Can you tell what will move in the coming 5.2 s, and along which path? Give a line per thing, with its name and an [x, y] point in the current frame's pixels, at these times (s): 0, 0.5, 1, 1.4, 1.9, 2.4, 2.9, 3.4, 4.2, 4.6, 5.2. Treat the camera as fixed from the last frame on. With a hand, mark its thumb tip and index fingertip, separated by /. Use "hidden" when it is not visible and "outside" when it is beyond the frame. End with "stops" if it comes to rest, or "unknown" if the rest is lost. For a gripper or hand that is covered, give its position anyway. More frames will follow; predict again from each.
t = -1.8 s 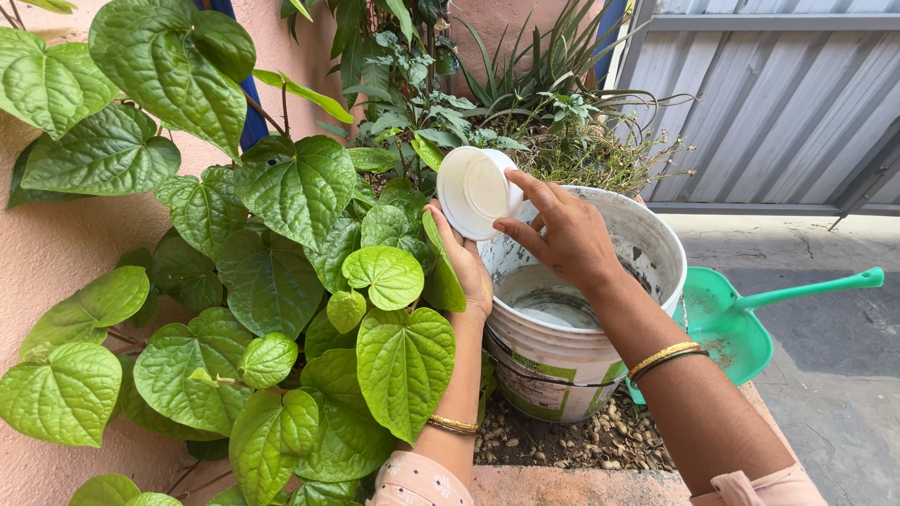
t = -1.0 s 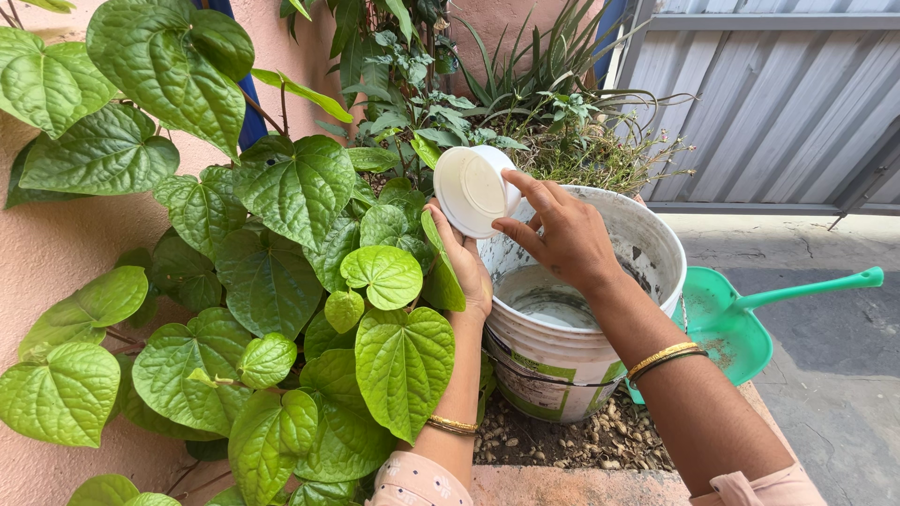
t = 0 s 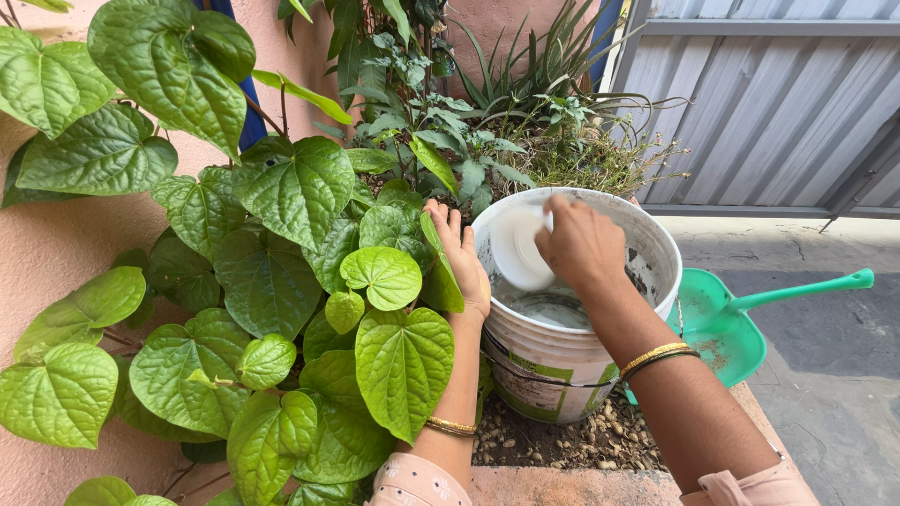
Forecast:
small white plastic cup: [522, 249] [529, 301] [555, 294] [529, 310] [510, 258] [518, 216] [506, 210] [492, 203] [493, 194] stops
left hand: [429, 215]/[431, 199] [431, 216]/[432, 199] [430, 215]/[433, 198] [432, 213]/[434, 196] [442, 211]/[435, 199] [465, 207]/[447, 195] [458, 209]/[453, 199] [442, 210]/[442, 196] [425, 210]/[456, 190] [426, 212]/[455, 192] [444, 215]/[452, 197]
right hand: [540, 229]/[551, 211] [538, 294]/[528, 262] [570, 282]/[566, 273] [552, 315]/[534, 299] [550, 243]/[545, 226] [569, 194]/[560, 189] [533, 191]/[550, 168] [491, 241]/[522, 216] [489, 237]/[520, 199] stops

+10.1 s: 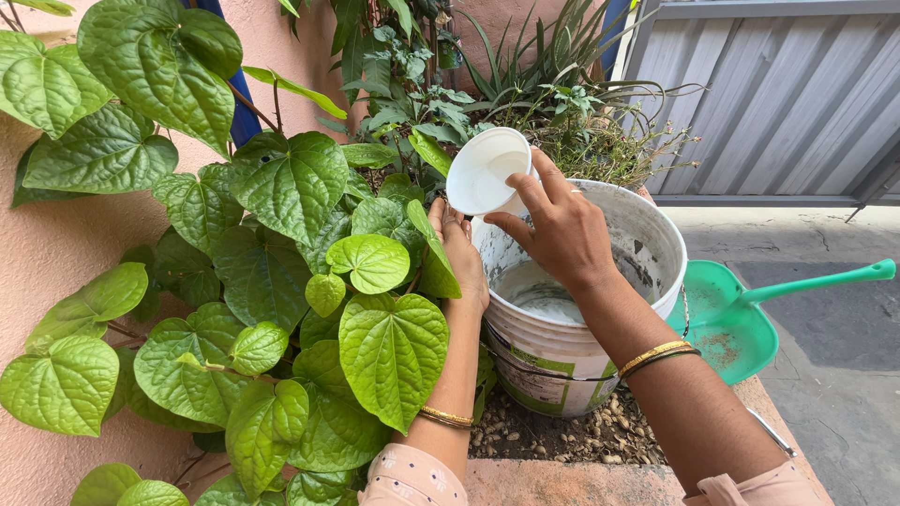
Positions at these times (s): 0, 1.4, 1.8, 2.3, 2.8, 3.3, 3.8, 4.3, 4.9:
left hand: [445, 212]/[442, 197] [448, 214]/[441, 198] [450, 217]/[440, 199] [447, 211]/[442, 200] [446, 211]/[441, 200] [446, 211]/[441, 201] [445, 213]/[440, 203] [459, 218]/[459, 209] [477, 243]/[465, 226]

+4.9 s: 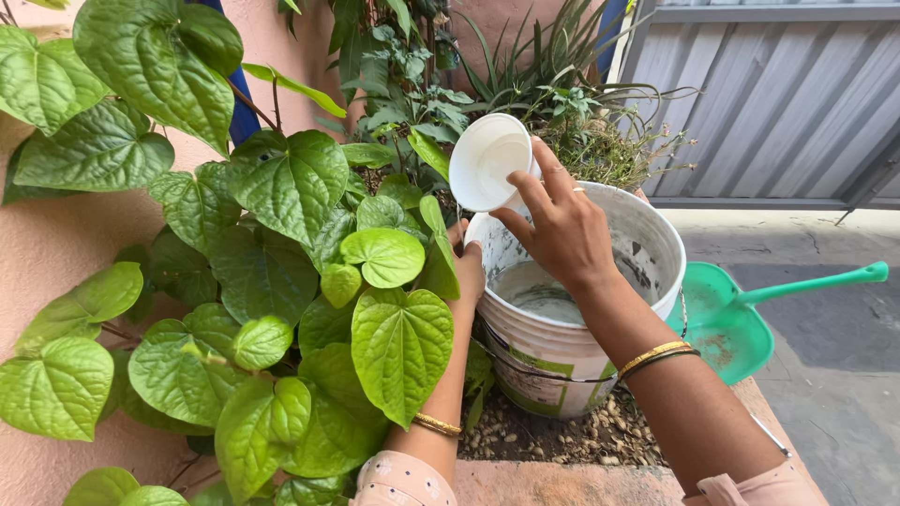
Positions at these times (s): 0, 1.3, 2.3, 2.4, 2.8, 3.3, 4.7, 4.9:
left hand: [476, 242]/[464, 226] [419, 218]/[444, 203] [404, 220]/[445, 198] [404, 219]/[445, 199] [405, 220]/[445, 200] [406, 220]/[444, 198] [427, 209]/[440, 196] [415, 213]/[439, 199]

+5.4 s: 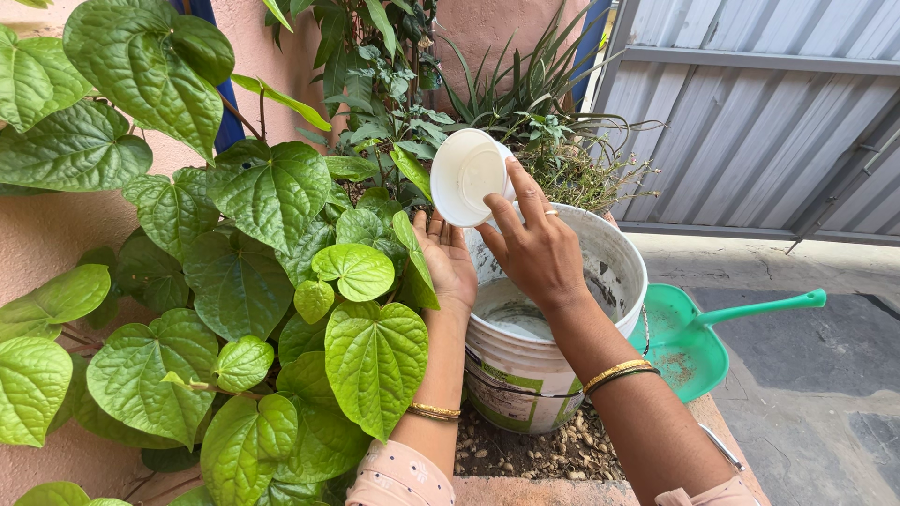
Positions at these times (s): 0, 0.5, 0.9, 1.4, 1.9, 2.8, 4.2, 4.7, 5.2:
small white plastic cup: [470, 177] [469, 179] [466, 183] [472, 174] [474, 173] [471, 174] [465, 176] [520, 267] [533, 326]
left hand: [410, 220]/[420, 208] [423, 211]/[433, 196] [436, 213]/[441, 195] [406, 218]/[428, 206] stops
right hand: [482, 223]/[494, 196] [483, 224]/[492, 198] [477, 233]/[487, 201] [473, 230]/[489, 200] [474, 228]/[489, 201] [475, 230]/[485, 205] [474, 232]/[478, 206] [524, 276]/[519, 236] [546, 313]/[538, 309]

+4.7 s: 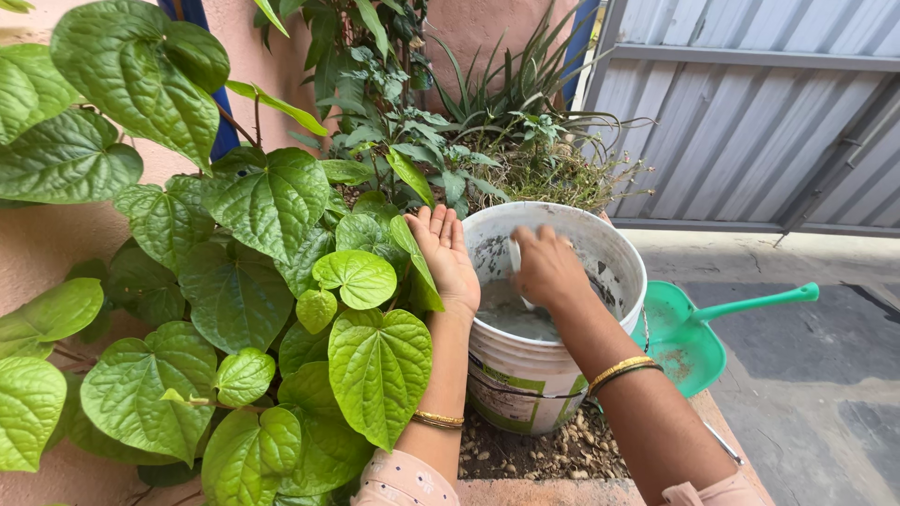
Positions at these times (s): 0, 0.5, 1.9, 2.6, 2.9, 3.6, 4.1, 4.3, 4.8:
small white plastic cup: [517, 267] [531, 326] [483, 199] [474, 201] [476, 200] [473, 200] [473, 198] [473, 198] hidden
left hand: [404, 221]/[426, 205] [407, 220]/[429, 204] [452, 206]/[458, 192] [396, 222]/[410, 211] [398, 223]/[417, 215] [400, 222]/[420, 209] stops
right hand: [521, 276]/[516, 236] [544, 312]/[536, 308] [487, 243]/[508, 212] [474, 240]/[502, 207] [475, 239]/[503, 205] [474, 240]/[499, 200] stops

